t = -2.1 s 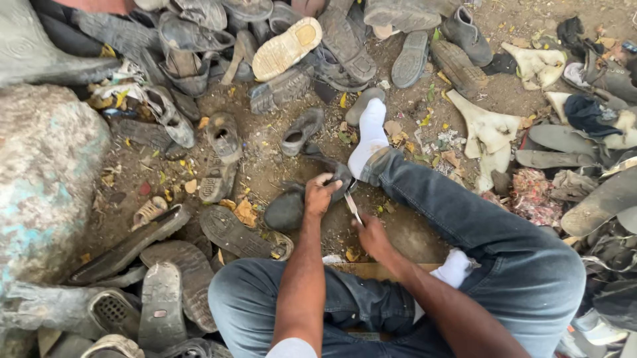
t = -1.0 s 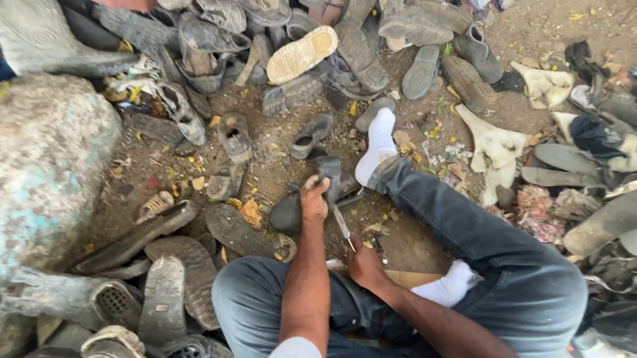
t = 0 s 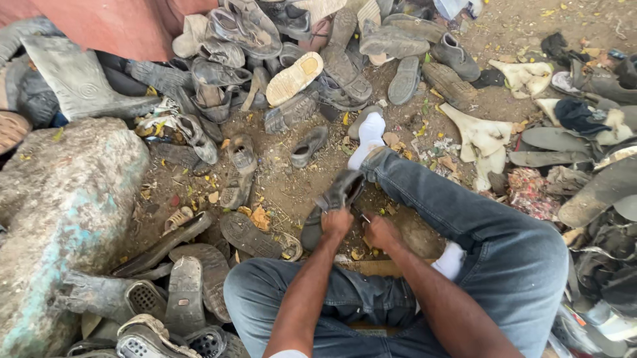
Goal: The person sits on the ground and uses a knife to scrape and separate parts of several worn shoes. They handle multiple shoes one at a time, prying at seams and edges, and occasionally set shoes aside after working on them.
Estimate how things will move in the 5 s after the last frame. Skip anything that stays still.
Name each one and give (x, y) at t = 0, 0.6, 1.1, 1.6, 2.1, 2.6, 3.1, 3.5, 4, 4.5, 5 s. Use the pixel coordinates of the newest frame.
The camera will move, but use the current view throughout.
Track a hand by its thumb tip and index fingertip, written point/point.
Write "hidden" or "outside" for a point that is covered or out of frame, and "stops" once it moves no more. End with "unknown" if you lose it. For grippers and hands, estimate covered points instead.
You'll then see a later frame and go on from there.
knife: (365, 219) (363, 216) (356, 220) (346, 234) (332, 265) (345, 263) (343, 173) (367, 145) outside (444, 203) (403, 222)
black shoe with stitched rubber sole: (329, 207) (331, 203) (325, 202) (331, 205) (339, 204) (343, 203) (347, 208) (363, 203) (376, 196) (386, 195) (391, 194)
dark leather shoe upper: (336, 194) (337, 191) (331, 186) (325, 184) (313, 180) (309, 186) (314, 183) (331, 176) (361, 175) (366, 165) (375, 172)
gray-brown insole with lettering: hidden hidden hidden hidden hidden hidden (351, 195) (364, 173) outside outside outside
left hand: (348, 207)/(343, 192) (349, 206)/(341, 208) (343, 202)/(338, 202) (337, 194)/(334, 194) (317, 184)/(313, 179) (308, 183)/(306, 179) (319, 182)/(314, 188) (338, 181)/(328, 187) (356, 211)/(331, 188) (373, 185)/(359, 190) (382, 188)/(372, 194)
right hand: (366, 224)/(362, 209) (360, 221)/(361, 208) (353, 228)/(354, 222) (341, 239)/(344, 240) (329, 282)/(327, 272) (348, 283)/(348, 281) (353, 178)/(344, 167) (388, 146)/(382, 139) outside (442, 217)/(446, 204) (408, 225)/(407, 239)

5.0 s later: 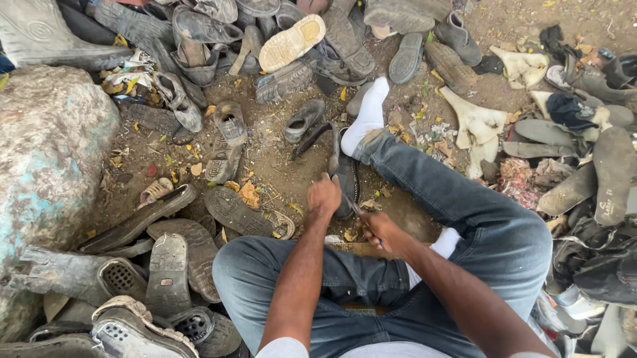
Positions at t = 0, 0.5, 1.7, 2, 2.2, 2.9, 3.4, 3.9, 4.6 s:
knife: (355, 210) (360, 216) (343, 229) (348, 227) (340, 223) (358, 182) (335, 170) (345, 195) (358, 232)
dark leather shoe upper: (331, 159) (334, 154) (334, 159) (327, 159) (322, 145) (320, 154) (314, 158) (312, 167) (307, 204)
left hand: (337, 175)/(328, 180) (336, 172)/(330, 180) (334, 167)/(326, 175) (323, 171)/(307, 172) (327, 167)/(318, 155) (334, 176)/(330, 162) (330, 172)/(324, 177) (319, 174)/(313, 175) (293, 187)/(284, 190)
right hand: (360, 212)/(357, 226) (358, 218)/(356, 232) (342, 214)/(336, 227) (343, 229)/(343, 239) (346, 235)/(351, 226) (358, 193)/(359, 179) (338, 183)/(337, 171) (342, 212)/(337, 194) (368, 242)/(357, 227)

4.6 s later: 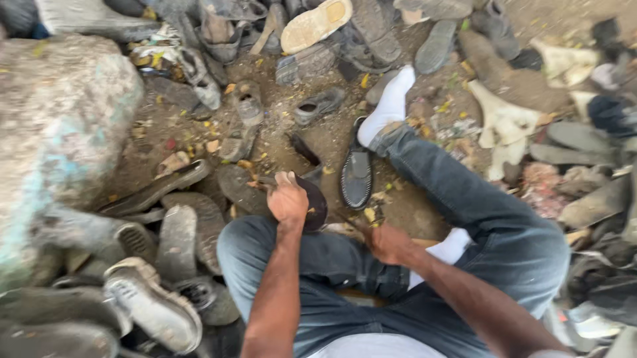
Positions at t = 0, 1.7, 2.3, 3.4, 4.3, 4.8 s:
knife: (358, 226) (393, 166) (372, 177) (361, 172) (355, 186) (351, 177)
black shoe with stitched rubber sole: (356, 169) (241, 203) hidden hidden hidden hidden
small gray shoe: (320, 105) (320, 105) (321, 101) (345, 154) stops
left hand: (297, 174)/(288, 176) (261, 235)/(247, 215) (319, 114)/(313, 103) (348, 170)/(346, 168) (341, 173)/(339, 169) (341, 171)/(338, 168)
right hand: (366, 236)/(358, 221) (396, 187)/(400, 168) (375, 195)/(378, 177) (371, 192)/(370, 179) (366, 211)/(364, 196) (364, 206)/(362, 186)

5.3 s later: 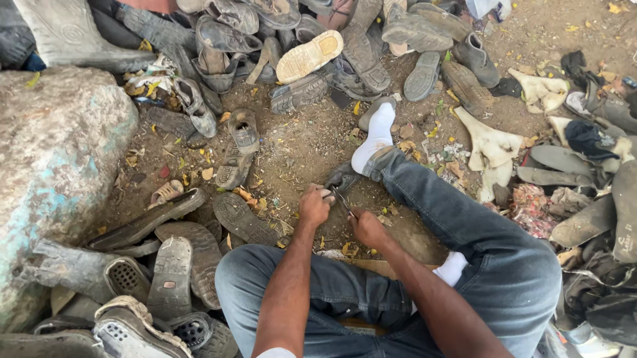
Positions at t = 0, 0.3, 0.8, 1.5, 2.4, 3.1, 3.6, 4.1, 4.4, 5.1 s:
knife: (346, 206) (346, 217) (360, 223) (374, 239) (366, 214) (367, 228) (362, 231) (357, 225) (364, 235) (366, 218)
small gray shoe: (338, 182) (339, 184) (348, 195) (362, 209) (358, 193) (363, 196) (365, 200) (362, 197) (364, 199) (341, 183)
left hand: (335, 196)/(333, 193) (339, 197)/(334, 191) (353, 211)/(349, 207) (371, 225)/(370, 220) (361, 201)/(361, 196) (373, 201)/(374, 200) (374, 197)/(377, 196) (367, 197)/(372, 194) (353, 211)/(356, 216) (371, 193)/(365, 187)
right hand: (347, 219)/(347, 211) (344, 224)/(344, 224) (352, 221)/(352, 219) (363, 233)/(362, 227) (354, 209)/(354, 208) (365, 234)/(366, 226) (356, 235)/(357, 236) (350, 221)/(354, 218) (362, 242)/(361, 239) (364, 224)/(363, 217)

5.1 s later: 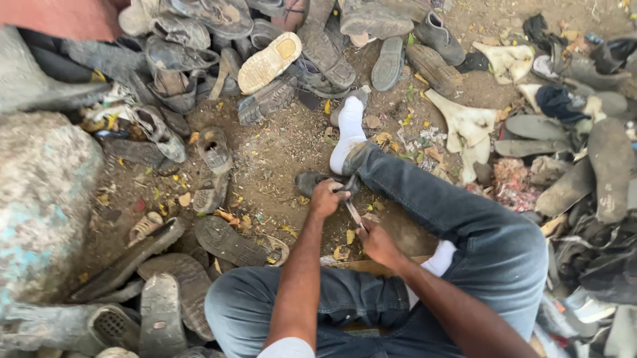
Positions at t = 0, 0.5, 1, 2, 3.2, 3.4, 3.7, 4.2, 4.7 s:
knife: (355, 216) (345, 211) (352, 216) (343, 198) (349, 204) (349, 219) (343, 229) (337, 245) (347, 205)
small gray shoe: (324, 185) (324, 184) (323, 182) (326, 179) (330, 193) (325, 191) (323, 191) (322, 190) (315, 194)
left hand: (356, 190)/(349, 184) (349, 180)/(341, 176) (345, 186)/(342, 182) (341, 182)/(335, 177) (344, 182)/(335, 176) (340, 181)/(337, 178) (335, 178)/(334, 174) (321, 173)/(320, 168) (319, 188)/(301, 185)
right hand: (354, 223)/(352, 215) (341, 218)/(341, 213) (344, 214)/(344, 210) (343, 213)/(341, 211) (345, 208)/(343, 197) (351, 230)/(350, 225) (344, 239)/(341, 231) (336, 258)/(338, 244) (349, 228)/(351, 214)

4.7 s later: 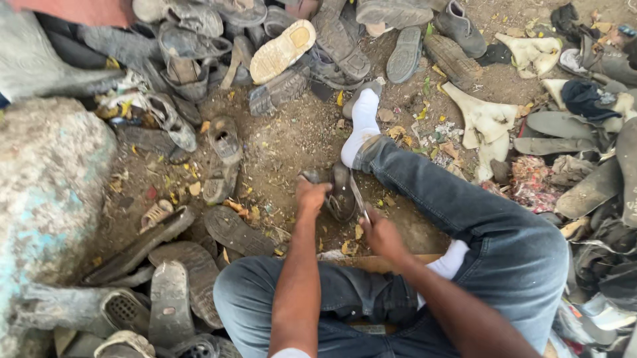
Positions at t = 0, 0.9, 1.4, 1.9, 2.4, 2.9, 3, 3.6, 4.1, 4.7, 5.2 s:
knife: (359, 201) (344, 189) (339, 193) (340, 198) (340, 178) (345, 196) (338, 193) (346, 206) (337, 199) (341, 213) (365, 230)
small gray shoe: (326, 189) (326, 183) (324, 186) (321, 192) (327, 183) (329, 189) (320, 190) (321, 208) (321, 208) (324, 217) (287, 214)
small dark shoe sole: (342, 192) (341, 182) (339, 183) (342, 191) (339, 176) (343, 181) stops
left hand: (331, 183)/(313, 178) (330, 183)/(311, 174) (328, 184)/(310, 176) (324, 191)/(306, 185) (338, 182)/(321, 179) (329, 184)/(318, 188) (326, 186)/(315, 188) (320, 204)/(313, 210) (320, 211)/(307, 208) (323, 225)/(309, 218) (292, 209)/(281, 205)
right hand: (361, 224)/(363, 210) (346, 198)/(344, 184) (343, 203)/(340, 193) (349, 211)/(340, 186) (348, 190)/(335, 169) (356, 208)/(343, 187) (352, 213)/(339, 189) (364, 225)/(351, 203) (352, 213)/(338, 195) (359, 227)/(345, 206) (379, 251)/(359, 224)

